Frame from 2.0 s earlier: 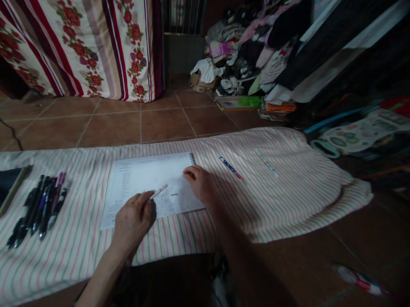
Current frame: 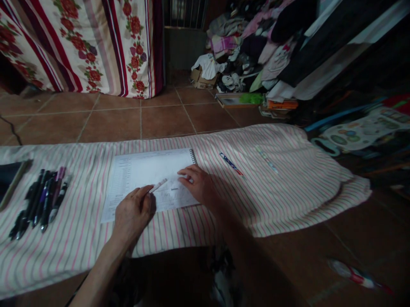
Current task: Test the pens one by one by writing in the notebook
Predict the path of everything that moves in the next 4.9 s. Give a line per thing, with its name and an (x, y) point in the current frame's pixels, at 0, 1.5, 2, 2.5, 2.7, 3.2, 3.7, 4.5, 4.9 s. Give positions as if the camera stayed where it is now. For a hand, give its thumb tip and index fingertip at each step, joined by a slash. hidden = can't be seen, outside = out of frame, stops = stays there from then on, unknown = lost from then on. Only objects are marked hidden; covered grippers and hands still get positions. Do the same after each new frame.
white pen: (157, 186) (148, 185) (153, 188) (156, 188) (158, 189) (158, 189) (159, 188) (157, 185) (156, 181)
thin pen ink refill: hidden (173, 172) (178, 171) (184, 172) (184, 172) (184, 172) (181, 173) (168, 177) hidden
left hand: (148, 195)/(152, 187) (146, 190)/(146, 187) (151, 193)/(153, 188) (156, 194)/(156, 188) (157, 194)/(158, 189) (157, 194)/(158, 190) (157, 193)/(159, 188) (155, 189)/(158, 186) (153, 187)/(155, 179)
right hand: (180, 179)/(177, 176) (186, 170)/(185, 169) (194, 166)/(193, 164) (197, 164)/(196, 156) (194, 165)/(194, 156) (191, 166)/(190, 160) (184, 171)/(184, 163) (168, 178)/(168, 176) (169, 172)/(169, 172)

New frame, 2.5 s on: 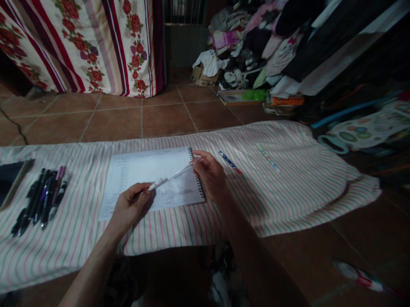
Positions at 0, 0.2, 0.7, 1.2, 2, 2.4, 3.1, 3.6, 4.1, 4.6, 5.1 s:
white pen: (152, 187) (154, 188) (155, 187) (155, 187) (153, 184) (152, 180) (146, 178) (143, 178) (137, 177) (136, 176) (142, 177)
thin pen ink refill: (180, 171) (180, 171) (180, 171) (177, 171) (164, 176) hidden hidden hidden hidden hidden hidden
left hand: (152, 192)/(153, 187) (153, 193)/(154, 188) (153, 192)/(155, 188) (153, 192)/(156, 187) (151, 188)/(155, 185) (149, 186)/(151, 177) (149, 181)/(151, 176) (142, 180)/(143, 178) (135, 177)/(138, 178) (136, 174)/(139, 176) (143, 179)/(145, 176)
right hand: (193, 162)/(193, 154) (190, 163)/(191, 155) (187, 165)/(187, 159) (180, 170)/(181, 161) (164, 176)/(164, 175) (164, 171)/(165, 170) (164, 168)/(166, 168) (169, 164)/(169, 166) (171, 163)/(169, 166) (169, 164)/(168, 166) (161, 168)/(161, 169)

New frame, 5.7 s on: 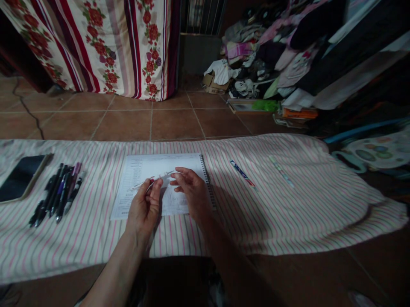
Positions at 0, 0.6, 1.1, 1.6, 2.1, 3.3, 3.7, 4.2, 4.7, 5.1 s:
left hand: (150, 183)/(150, 180) (142, 184)/(142, 180) (147, 184)/(147, 180) (154, 185)/(157, 181) (156, 186)/(158, 181) (148, 185)/(149, 180) stops
right hand: (176, 174)/(176, 170) (200, 166)/(199, 164) (179, 177)/(179, 170) (176, 178)/(175, 172) (178, 175)/(175, 172) (203, 169)/(200, 165) (197, 180)/(189, 175) (194, 180)/(190, 179) (190, 176)/(187, 174) (185, 178)/(180, 174)

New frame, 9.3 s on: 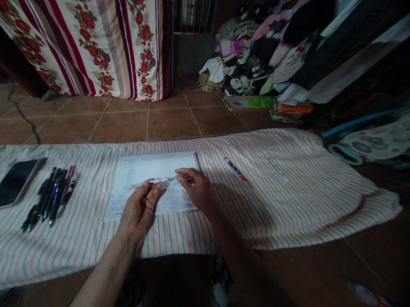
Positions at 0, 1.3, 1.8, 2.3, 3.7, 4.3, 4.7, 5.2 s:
white pen: (152, 182) (118, 179) (143, 179) (149, 181) (152, 182) (151, 182) (153, 182) (154, 183)
left hand: (149, 186)/(150, 182) (119, 184)/(121, 177) (142, 182)/(142, 178) (147, 184)/(148, 180) (151, 186)/(154, 182) stops
right hand: (179, 177)/(174, 173) (227, 165)/(223, 163) (202, 169)/(200, 167) (180, 177)/(177, 174) (176, 180)/(172, 178) (175, 180)/(174, 179) (174, 181)/(172, 179) (174, 181)/(171, 177)

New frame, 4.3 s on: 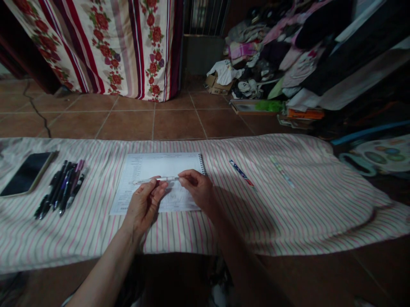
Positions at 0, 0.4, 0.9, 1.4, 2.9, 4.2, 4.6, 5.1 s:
white pen: (157, 180) (159, 180) (160, 181) (160, 180) (162, 186) (171, 195) stops
left hand: (155, 183)/(158, 179) (157, 183)/(159, 178) (158, 184)/(159, 179) (157, 184)/(159, 179) (154, 185)/(162, 181) (169, 203)/(175, 192) (169, 201)/(172, 195) (170, 198)/(174, 194)
right hand: (181, 179)/(179, 178) (180, 180)/(178, 178) (179, 180)/(177, 176) (178, 180)/(177, 175) (183, 180)/(181, 181) (182, 186)/(180, 187) (180, 188)/(175, 186) (180, 186)/(176, 185)

